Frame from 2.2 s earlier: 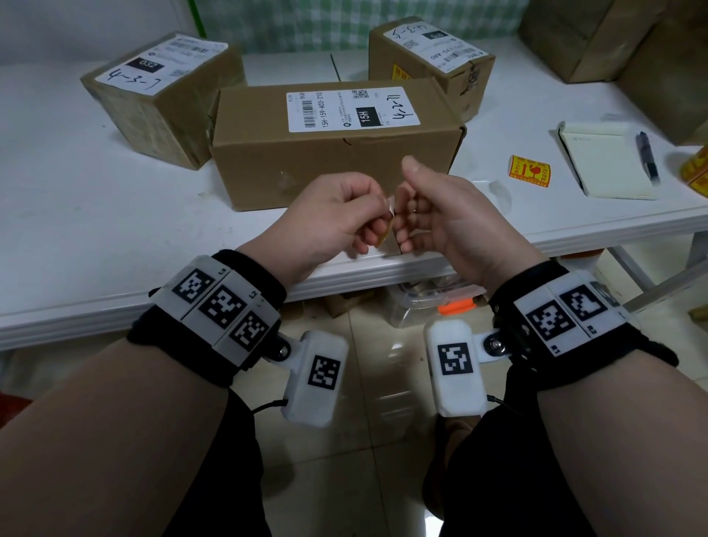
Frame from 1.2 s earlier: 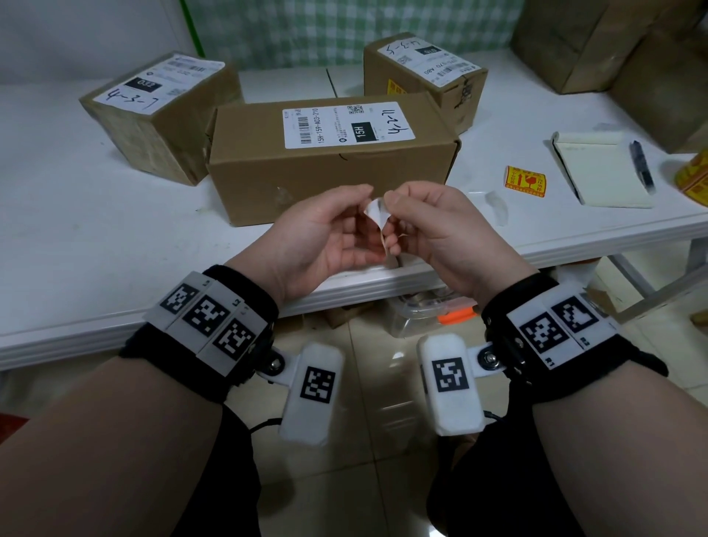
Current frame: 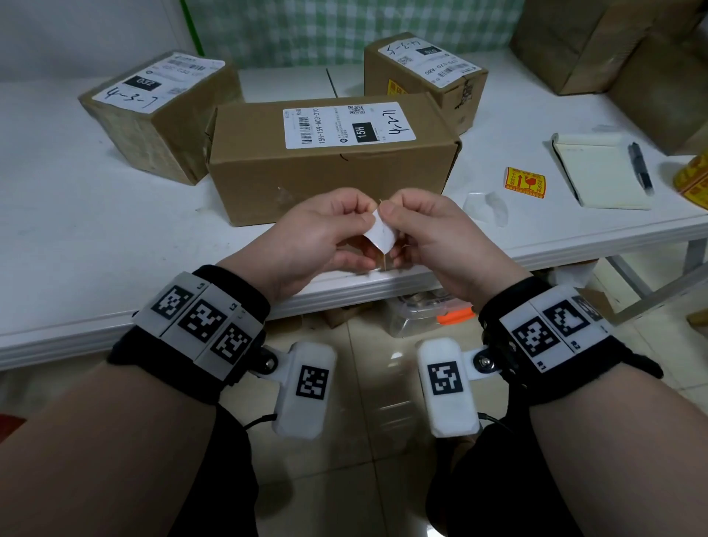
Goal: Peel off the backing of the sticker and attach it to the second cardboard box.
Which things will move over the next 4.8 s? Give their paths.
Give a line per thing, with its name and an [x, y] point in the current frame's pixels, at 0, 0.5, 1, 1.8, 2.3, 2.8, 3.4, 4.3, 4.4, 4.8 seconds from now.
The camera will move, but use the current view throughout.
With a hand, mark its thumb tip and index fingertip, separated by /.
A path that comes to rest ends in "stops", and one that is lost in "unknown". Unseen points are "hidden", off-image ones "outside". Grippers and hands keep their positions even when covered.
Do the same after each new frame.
yellow and red fragile sticker: [379, 235] [379, 249] [372, 208] [375, 225] [368, 221] [369, 208] [377, 228] [363, 205] [364, 204] [358, 187]
translucent white sticker backing: [386, 234] [386, 246] [390, 204] [394, 217] [395, 210] [400, 200] [406, 218] [414, 208] [416, 209] [440, 188]
left hand: [375, 222]/[383, 225] [387, 222]/[376, 238] [369, 200]/[362, 210] [377, 219]/[378, 219] [367, 198]/[361, 218] [363, 191]/[363, 211] [386, 209]/[381, 232] [379, 208]/[401, 198] [378, 207]/[400, 197] [367, 192]/[379, 182]
right hand: [377, 207]/[390, 229] [370, 217]/[382, 234] [394, 192]/[403, 213] [377, 211]/[380, 220] [378, 203]/[386, 214] [396, 191]/[407, 204] [370, 209]/[386, 229] [390, 193]/[369, 199] [392, 192]/[370, 201] [432, 167]/[421, 176]

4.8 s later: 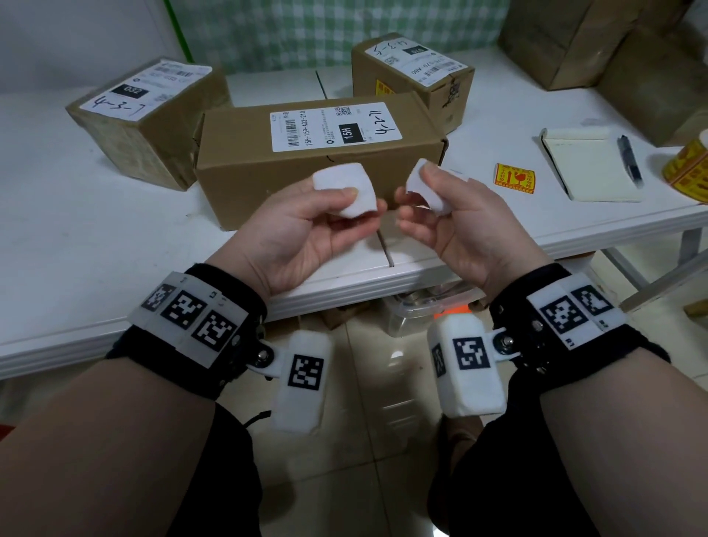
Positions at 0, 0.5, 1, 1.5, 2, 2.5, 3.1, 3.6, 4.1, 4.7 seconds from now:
long cardboard box marked 4-2-11: [319, 158] [319, 158] [319, 158] [319, 158] [323, 158] [329, 153] [326, 144] stops
yellow and red fragile sticker: [345, 188] [373, 201] [390, 221] [391, 201] [393, 183] [401, 149] [416, 102] [345, 119] [350, 124] [350, 125]
left hand: [354, 192]/[366, 182] [384, 212]/[377, 196] [397, 247]/[396, 223] [376, 203]/[372, 187] [247, 163]/[202, 129] [293, 196]/[219, 76] [272, 197]/[241, 107] [280, 196]/[246, 103] stops
right hand: [418, 166]/[407, 175] [484, 174]/[490, 155] [450, 157]/[441, 175] [400, 204]/[404, 194] [403, 167]/[405, 165] [425, 136]/[424, 130] [445, 85]/[450, 76] [370, 114]/[376, 104] [369, 119]/[379, 123] [368, 107]/[403, 109]

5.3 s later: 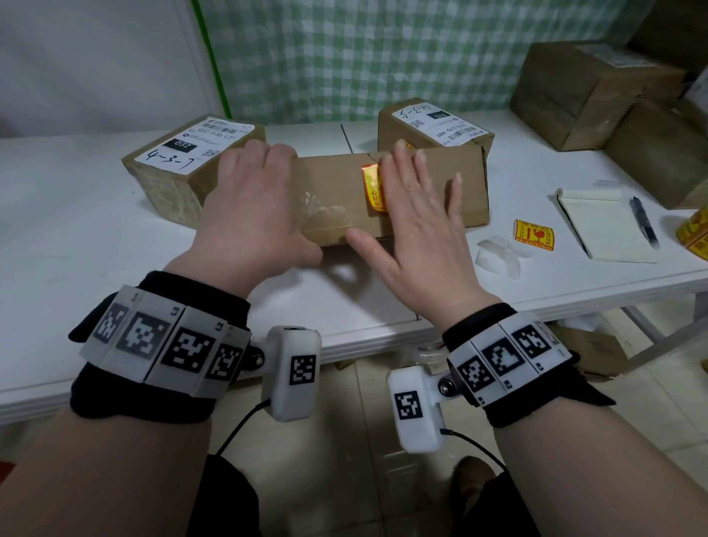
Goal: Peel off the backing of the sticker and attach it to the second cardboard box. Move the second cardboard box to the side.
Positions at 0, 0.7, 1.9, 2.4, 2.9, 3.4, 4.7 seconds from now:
long cardboard box marked 4-2-11: [361, 196] [359, 195] [334, 149] [365, 161] [367, 132] [374, 131] [374, 131]
taped cardboard box marked 4-3-7: [187, 167] [187, 167] [187, 167] [187, 167] [208, 164] [262, 64] [396, 214]
yellow and red fragile sticker: [376, 188] [393, 182] [366, 121] hidden hidden hidden hidden
left hand: [317, 250]/[291, 161] [315, 248]/[289, 160] [329, 210]/[323, 149] [322, 207]/[311, 164] [218, 199]/[166, 151] [259, 85]/[176, 7] [356, 232]/[362, 176]
right hand: [350, 228]/[389, 152] [331, 269]/[361, 181] [397, 210]/[406, 168] [357, 212]/[367, 163] [341, 190]/[356, 165] [363, 180]/[385, 147] [508, 232]/[499, 239]

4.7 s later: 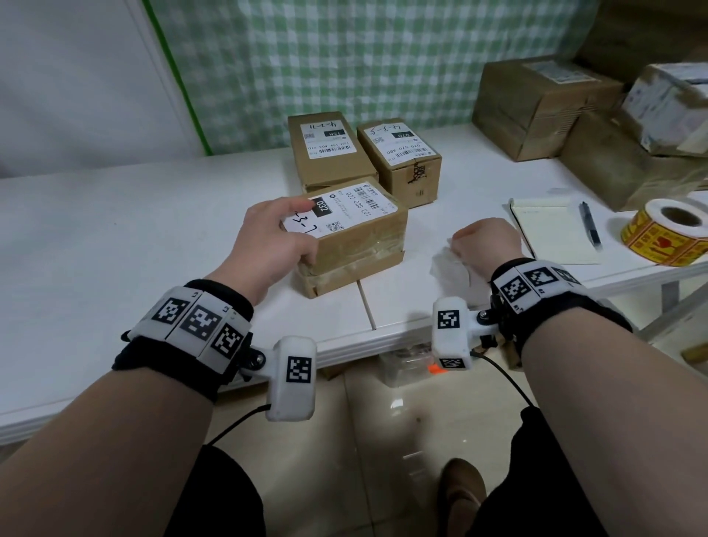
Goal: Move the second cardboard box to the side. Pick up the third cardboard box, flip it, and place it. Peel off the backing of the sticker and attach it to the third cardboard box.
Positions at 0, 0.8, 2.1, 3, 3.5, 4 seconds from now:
taped cardboard box marked 4-3-7: [346, 235] [338, 238] [315, 230] stops
yellow and red fragile sticker: hidden [466, 234] [317, 258] [318, 264] [319, 263] [319, 274]
left hand: [311, 253]/[315, 202] [288, 256]/[316, 204] [319, 260]/[327, 239] [320, 265]/[328, 247] [321, 266]/[327, 249] [310, 275]/[330, 255]
right hand: [463, 242]/[457, 248] [491, 227]/[478, 230] [349, 270]/[347, 275] [340, 280]/[338, 288] [338, 278]/[335, 285] [352, 264]/[346, 272]

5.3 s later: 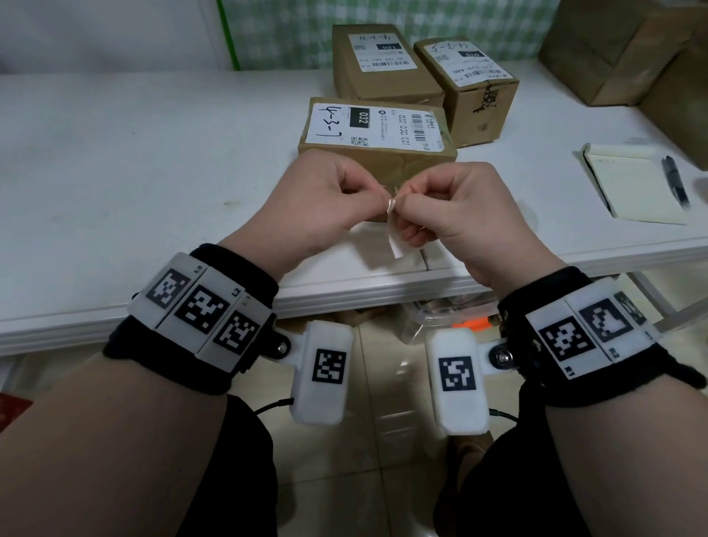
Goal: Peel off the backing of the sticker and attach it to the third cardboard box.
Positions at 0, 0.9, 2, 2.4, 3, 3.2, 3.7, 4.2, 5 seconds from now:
taped cardboard box marked 4-3-7: [378, 144] [378, 144] [378, 144] [378, 144] [378, 144] [374, 159] [390, 155] [384, 149] [382, 148]
yellow and red fragile sticker: [394, 225] [390, 190] [404, 169] [432, 226] [435, 167] [439, 153] [439, 116] [404, 126] [390, 134]
translucent white sticker backing: [398, 230] [399, 190] [520, 151] hidden hidden hidden hidden hidden hidden
left hand: [388, 199]/[396, 207] [393, 160]/[397, 182] [388, 171]/[385, 179] [417, 228]/[422, 218] [318, 135]/[324, 104] [336, 168]/[311, 137] [343, 137]/[307, 98] [329, 126]/[319, 115] [328, 125]/[320, 116]
right hand: [395, 206]/[395, 212] [395, 180]/[403, 194] [509, 167]/[519, 148] [427, 206]/[420, 199] [459, 168]/[466, 162] [461, 163]/[468, 155] [460, 132]/[463, 123] [421, 138]/[429, 130] [399, 147]/[415, 136]

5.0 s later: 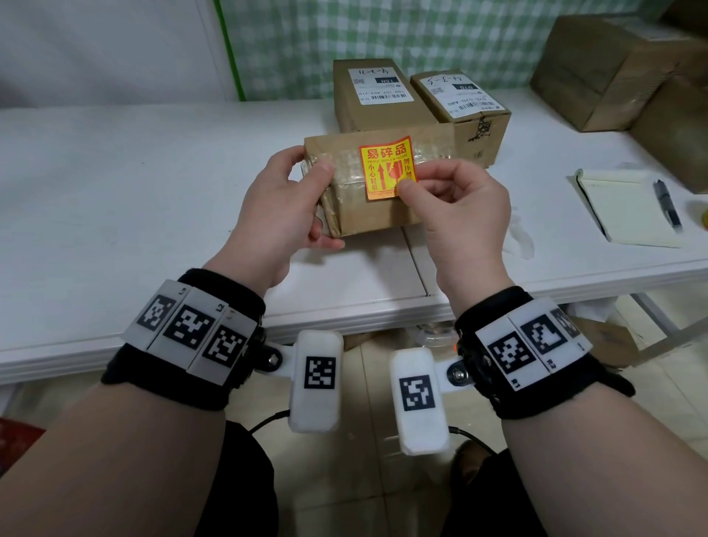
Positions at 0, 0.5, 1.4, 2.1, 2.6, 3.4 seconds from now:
taped cardboard box marked 4-3-7: [381, 180] [380, 180] [374, 184] [379, 193] [294, 91] [309, 101]
yellow and red fragile sticker: [388, 168] [387, 171] [388, 177] [386, 190] [331, 108] hidden
left hand: [329, 160]/[321, 150] [328, 161]/[320, 149] [330, 165]/[322, 153] [299, 154]/[308, 158] [228, 89]/[239, 97] [299, 106]/[293, 117]
right hand: [397, 180]/[412, 170] [395, 166]/[444, 147] [385, 148]/[447, 115] [416, 144]/[440, 134] [376, 92]/[381, 73] [398, 140]/[396, 121]

